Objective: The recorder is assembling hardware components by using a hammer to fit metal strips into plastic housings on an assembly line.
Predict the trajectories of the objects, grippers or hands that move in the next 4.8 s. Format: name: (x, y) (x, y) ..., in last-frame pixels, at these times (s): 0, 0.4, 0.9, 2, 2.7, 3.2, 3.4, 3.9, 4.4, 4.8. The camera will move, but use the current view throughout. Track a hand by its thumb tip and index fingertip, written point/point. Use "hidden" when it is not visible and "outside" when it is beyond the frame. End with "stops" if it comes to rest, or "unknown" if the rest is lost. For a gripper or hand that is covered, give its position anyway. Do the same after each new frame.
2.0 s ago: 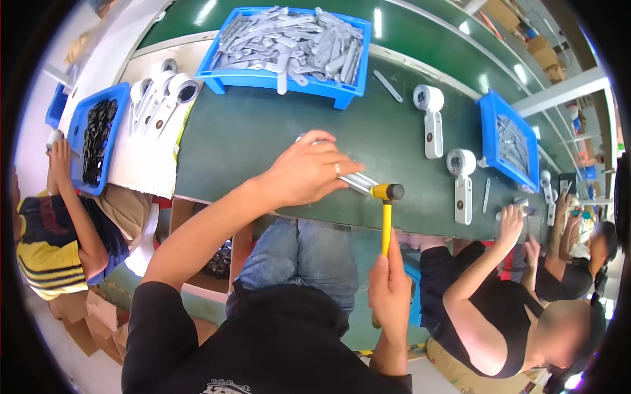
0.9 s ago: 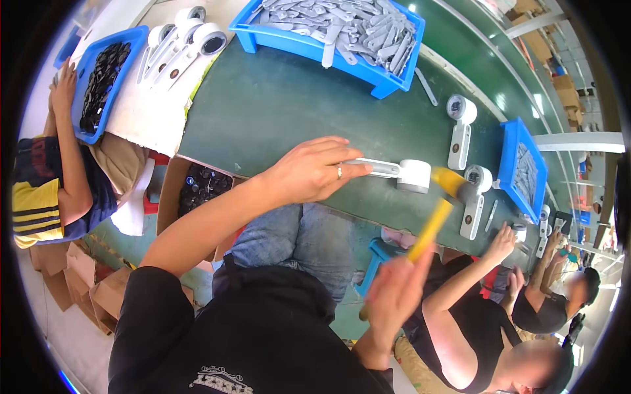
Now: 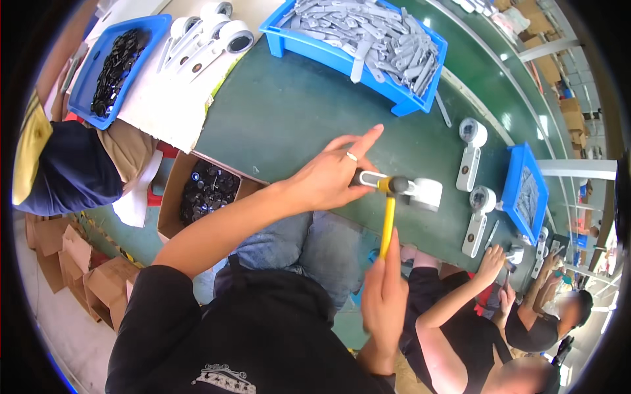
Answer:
yellow-handled mallet: (388, 217) (385, 211) (438, 231) (489, 242) (432, 188) (432, 193) (454, 228) (465, 213) (438, 187) (437, 181)
white handheld fan housing: (402, 187) (406, 187) (405, 187) (210, 57) stops
white handheld fan housing: (477, 219) (477, 219) (477, 219) (438, 210) (376, 177) (379, 176) (390, 181) (383, 179) stops
gray metal strip: hidden hidden hidden hidden hidden outside (407, 174) (407, 196) (391, 186) (390, 189)
left hand: (367, 189)/(379, 124) (365, 189)/(376, 120) (369, 190)/(390, 182) (181, 80)/(178, 69) (377, 46)/(385, 36) outside (389, 140)/(377, 141) (374, 186)/(391, 157) (376, 183)/(388, 163) (376, 191)/(382, 175)
right hand: (379, 267)/(400, 235) (373, 261)/(396, 229) (409, 271)/(429, 247) (454, 248)/(464, 234) (413, 200)/(408, 191) (405, 206)/(415, 192) (419, 223)/(419, 205) (425, 215)/(421, 207) (406, 203)/(402, 193) (406, 200)/(399, 192)

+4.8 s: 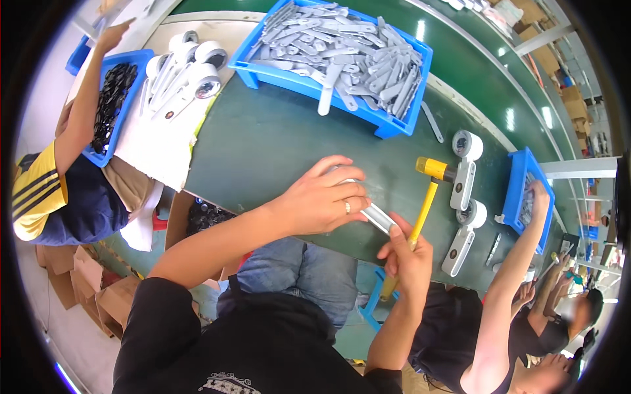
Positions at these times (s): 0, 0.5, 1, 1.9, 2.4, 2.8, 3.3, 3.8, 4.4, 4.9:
yellow-handled mallet: (427, 204) (431, 204) (428, 203) (413, 267) (419, 267) (409, 258) (414, 236) (400, 225) (356, 214) (460, 247)
white handheld fan housing: (368, 209) (369, 207) (365, 203) (369, 202) (370, 210) (369, 198) (380, 185) (377, 182) (381, 186) (337, 180)
gray metal strip: (377, 217) (377, 215) (377, 212) (385, 219) (375, 236) (348, 205) (359, 181) (360, 181) (365, 184) (317, 180)
left hand: (361, 221)/(366, 205) (362, 216)/(379, 211) (361, 215)/(380, 220) (363, 214)/(383, 219) (371, 225)/(380, 224) (342, 222)/(351, 188) (350, 193)/(352, 180) (350, 193)/(351, 181) (348, 194)/(341, 122) (310, 195)/(311, 174)
right hand: (394, 226)/(389, 217) (394, 224)/(387, 214) (392, 222)/(388, 212) (392, 301)/(408, 275) (398, 299)/(412, 274) (387, 296)/(409, 266) (389, 288)/(413, 250) (381, 272)/(400, 239) (357, 257)/(371, 221) (439, 262)/(445, 252)

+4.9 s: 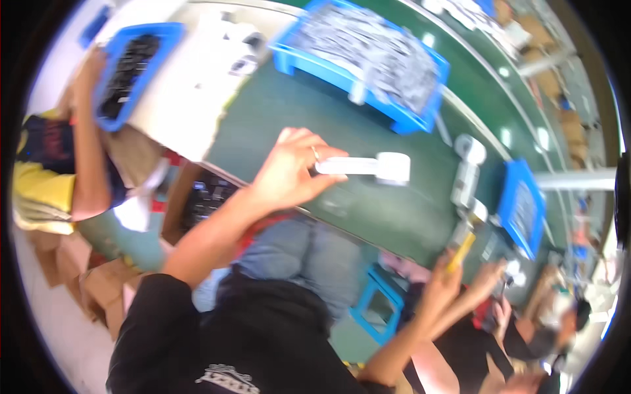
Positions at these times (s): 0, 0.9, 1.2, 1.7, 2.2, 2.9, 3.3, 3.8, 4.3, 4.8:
yellow-handled mallet: (463, 248) (447, 203) (437, 203) (433, 210) (442, 211) (451, 241) (439, 250) (455, 229) (452, 222) (450, 218)
white handheld fan housing: (367, 166) (212, 85) (208, 79) stops
white handheld fan housing: (465, 229) (389, 198) (382, 196) (372, 192) stops
gray metal strip: hidden hidden hidden hidden (345, 77) (418, 228) (384, 242) (415, 209) (410, 208) (409, 207)
left hand: (339, 179)/(342, 159) (192, 94)/(182, 82) (195, 83)/(187, 59) (365, 111)/(364, 89) (316, 94)/(318, 83) (382, 253)/(386, 240) (382, 240)/(388, 222) (392, 221)/(402, 209) stops
right hand: (443, 262)/(448, 253) (429, 215)/(422, 211) (417, 216)/(410, 213) (410, 219)/(407, 210) (419, 221)/(413, 212) (402, 238)/(397, 229) (400, 256)/(399, 247) (421, 229)/(420, 224) (424, 226)/(420, 221) (421, 223)/(416, 220)

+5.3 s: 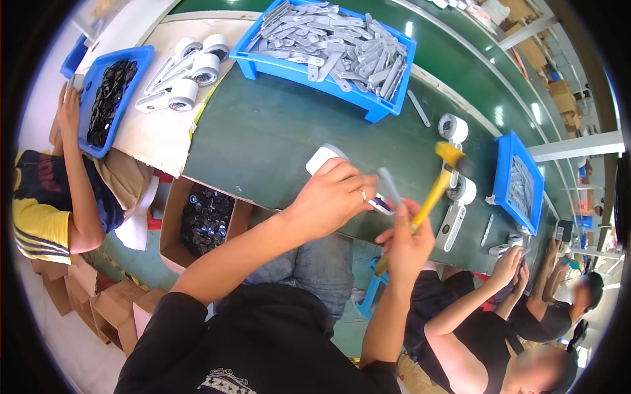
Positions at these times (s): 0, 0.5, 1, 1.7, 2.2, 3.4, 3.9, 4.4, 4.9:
yellow-handled mallet: (435, 192) (427, 188) (410, 176) (410, 180) (407, 179) (395, 244) (410, 187) (397, 205) (436, 218)
white handheld fan housing: (349, 179) (358, 186) (360, 187) (352, 187) (352, 181) (359, 185) (361, 185) (369, 172) (366, 154)
gray metal strip: (390, 188) (370, 195) (370, 196) (368, 197) (367, 193) (376, 200) (377, 202) (387, 198) (387, 198)
left hand: (367, 206)/(369, 194) (350, 198)/(366, 166) (354, 200)/(361, 184) (351, 197)/(359, 188) (350, 196)/(368, 198) (353, 195)/(372, 198) (355, 197)/(372, 198) (371, 206)/(356, 177) (363, 182)/(365, 153)
right hand: (404, 205)/(400, 202) (392, 203)/(388, 200) (383, 200)/(382, 196) (382, 201)/(375, 197) (381, 197)/(373, 194) (380, 272)/(391, 252) (374, 210)/(386, 203) (351, 217)/(369, 220) (400, 226)/(402, 223)

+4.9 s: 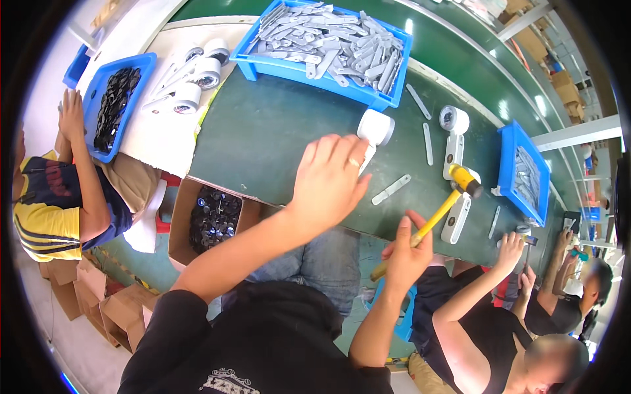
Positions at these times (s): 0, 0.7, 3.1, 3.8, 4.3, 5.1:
yellow-handled mallet: (441, 210) (453, 225) (417, 165) (416, 176) (415, 178) (399, 234)
white handheld fan housing: (368, 148) (365, 150) (369, 172) (359, 181) (355, 179) (360, 176)
gray metal strip: (391, 189) (407, 204) (378, 185) (372, 189) (372, 189) (380, 188)
left hand: (366, 176)/(366, 147) (408, 205)/(400, 206) (363, 185)/(366, 170) (356, 190)/(360, 178) (352, 195)/(375, 191) (357, 192)/(376, 189)
right hand: (405, 219)/(407, 216) (414, 232)/(409, 222) (393, 193)/(393, 191) (387, 198)/(380, 194) (385, 199)/(377, 196) (391, 278)/(406, 250)

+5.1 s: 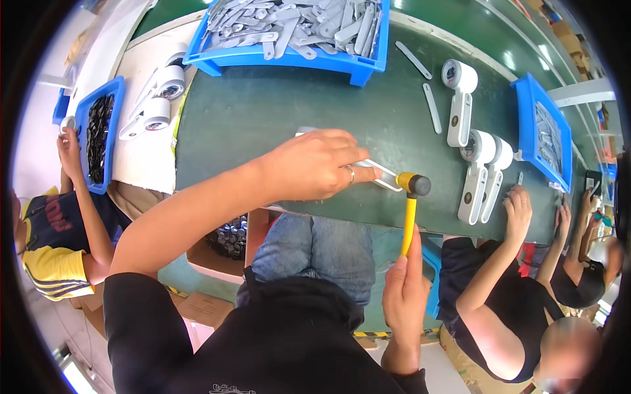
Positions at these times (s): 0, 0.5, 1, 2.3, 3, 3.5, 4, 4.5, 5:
yellow-handled mallet: (409, 220) (415, 219) (444, 222) (441, 224) (387, 200) (366, 201) (478, 187) (438, 174) (455, 181)
white handheld fan housing: (353, 161) (355, 161) (390, 164) (393, 163) (382, 161) (394, 159) (383, 159) (353, 153) (134, 103)
gray metal strip: (379, 172) (379, 174) (380, 171) (376, 163) (354, 163) (374, 160) (357, 161) (328, 159) hidden
left hand: (354, 178)/(375, 173) (356, 178)/(376, 172) (356, 183)/(366, 180) (353, 173)/(363, 164) (350, 180)/(347, 109) (342, 174)/(342, 102) (341, 171)/(354, 148) (318, 174)/(329, 158) (130, 131)/(118, 117)
right hand: (403, 272)/(419, 237) (407, 261)/(420, 231) (425, 268)/(438, 235) (402, 255)/(420, 223) (388, 261)/(405, 223) (362, 249)/(387, 205) (465, 207)/(478, 195) (441, 211)/(452, 187) (455, 211)/(464, 189)

